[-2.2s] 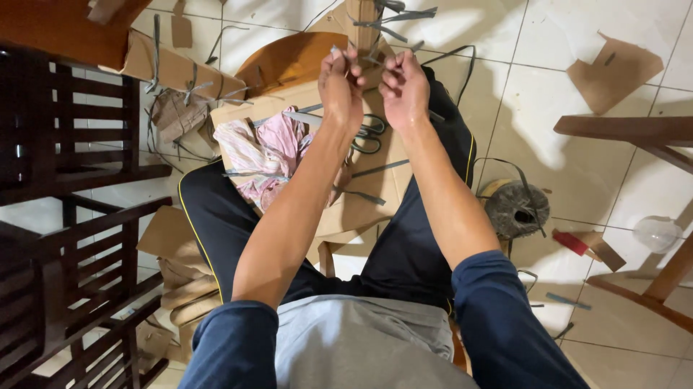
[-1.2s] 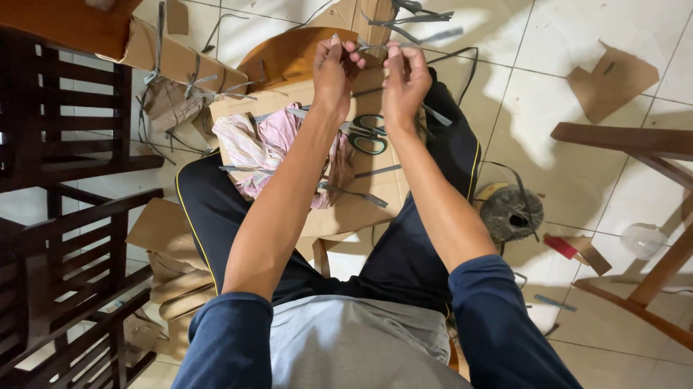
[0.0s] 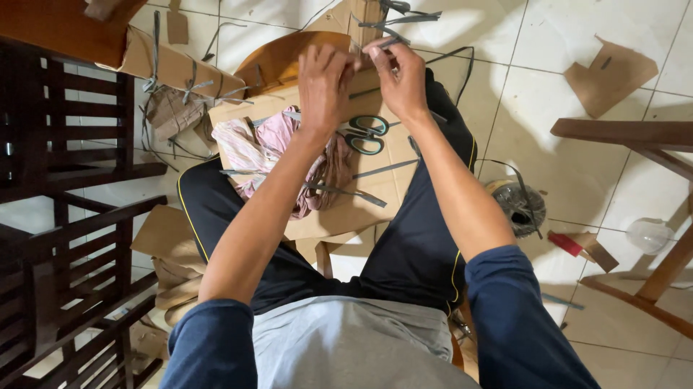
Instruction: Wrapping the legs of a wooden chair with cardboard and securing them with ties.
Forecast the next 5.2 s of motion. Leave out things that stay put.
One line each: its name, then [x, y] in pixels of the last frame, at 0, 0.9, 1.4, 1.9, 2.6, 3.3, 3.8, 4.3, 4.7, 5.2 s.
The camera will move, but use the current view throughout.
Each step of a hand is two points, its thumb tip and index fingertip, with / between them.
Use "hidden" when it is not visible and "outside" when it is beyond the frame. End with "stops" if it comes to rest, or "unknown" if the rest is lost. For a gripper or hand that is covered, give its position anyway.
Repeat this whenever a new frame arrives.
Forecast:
gray plastic tie: [366, 52] [372, 54] [380, 53] [377, 53] [375, 53] [383, 57] [354, 50] stops
left hand: [352, 63]/[352, 62] [369, 55]/[368, 50] [380, 51]/[373, 63] [381, 52]/[375, 63] [356, 50]/[355, 49] [370, 52]/[366, 50] [354, 83]/[331, 57] [208, 255]/[174, 241] [201, 239]/[162, 226] [203, 239]/[161, 222]
right hand: [371, 52]/[364, 51] [378, 60]/[380, 54] [383, 60]/[387, 58] [383, 64]/[386, 61] [382, 59]/[383, 52] [394, 67]/[396, 62] [405, 102]/[425, 78] [426, 148]/[429, 135] [425, 171]/[427, 158] [412, 187]/[417, 175]

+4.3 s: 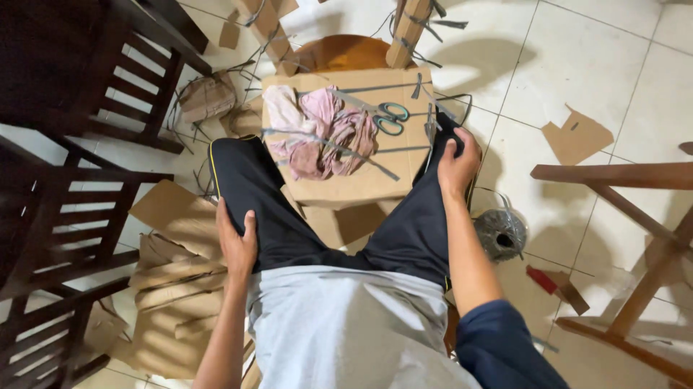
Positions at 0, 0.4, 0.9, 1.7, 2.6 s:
wooden chair wrapped in cardboard: [344, 119] [344, 119] [344, 119] [338, 100] [297, 119]
left hand: [252, 215]/[223, 199] [245, 201]/[213, 187] [247, 202]/[212, 182] [149, 5]/outside [246, 123]/[232, 112]
right hand: [450, 140]/[454, 129] [449, 159]/[452, 147] [437, 171]/[443, 159] [413, 124]/[420, 131] [446, 186]/[456, 184]

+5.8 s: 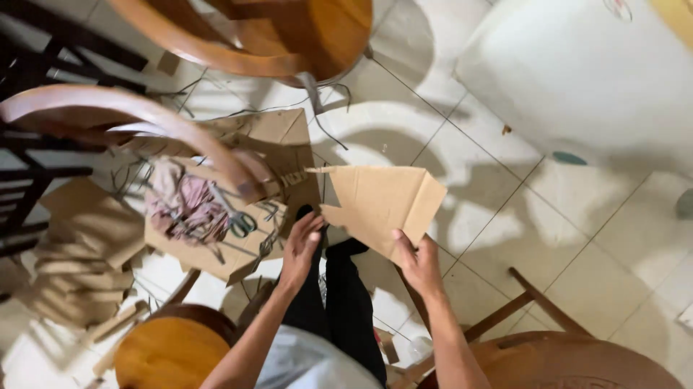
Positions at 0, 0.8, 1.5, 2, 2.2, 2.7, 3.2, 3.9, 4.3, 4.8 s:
notched cardboard sheet: [384, 205] [159, 25] [173, 26] [103, 38] [79, 48] [148, 84] [212, 74] [228, 107] [216, 154] [266, 242]
bare wooden chair with round seat: [287, 35] [344, 33] [345, 61] [341, 59] [373, 85] [428, 180] [426, 174] [404, 142] [344, 157] [344, 157]
left hand: [318, 234]/[314, 215] [154, 82]/[167, 81] [172, 68]/[184, 78] [127, 87]/[132, 92] [101, 94]/[114, 100] [148, 128]/[151, 133] [206, 93]/[196, 97] [231, 126]/[224, 135] [230, 189]/[217, 194] [274, 271]/[271, 271]
right hand: [399, 237]/[396, 232] [300, 33]/[318, 38] [272, 57]/[290, 88] [326, 84]/[342, 114] [389, 104]/[373, 133] [440, 197]/[409, 214] [442, 188]/[428, 189] [396, 185]/[420, 182] [387, 226]/[412, 225] [392, 215]/[400, 212]

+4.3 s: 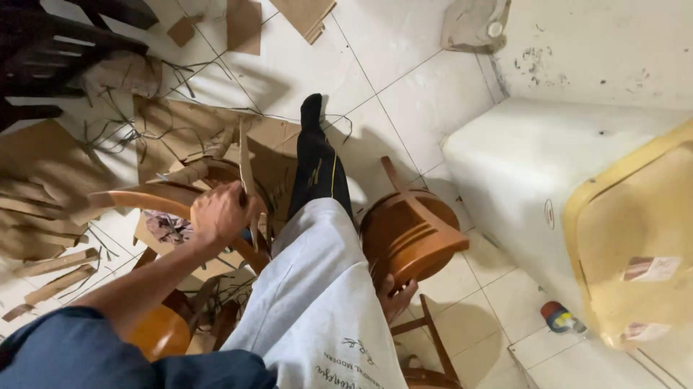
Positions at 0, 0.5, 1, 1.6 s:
notched cardboard sheet: [246, 168] [269, 252] [269, 177] [324, 172]
left hand: [253, 206]/[239, 207] [272, 284]/[268, 281] [259, 196]/[263, 195] [331, 179]/[299, 174]
right hand: [390, 267]/[411, 268] [391, 248]/[398, 245] [319, 191]/[326, 189] [335, 199]/[352, 183]

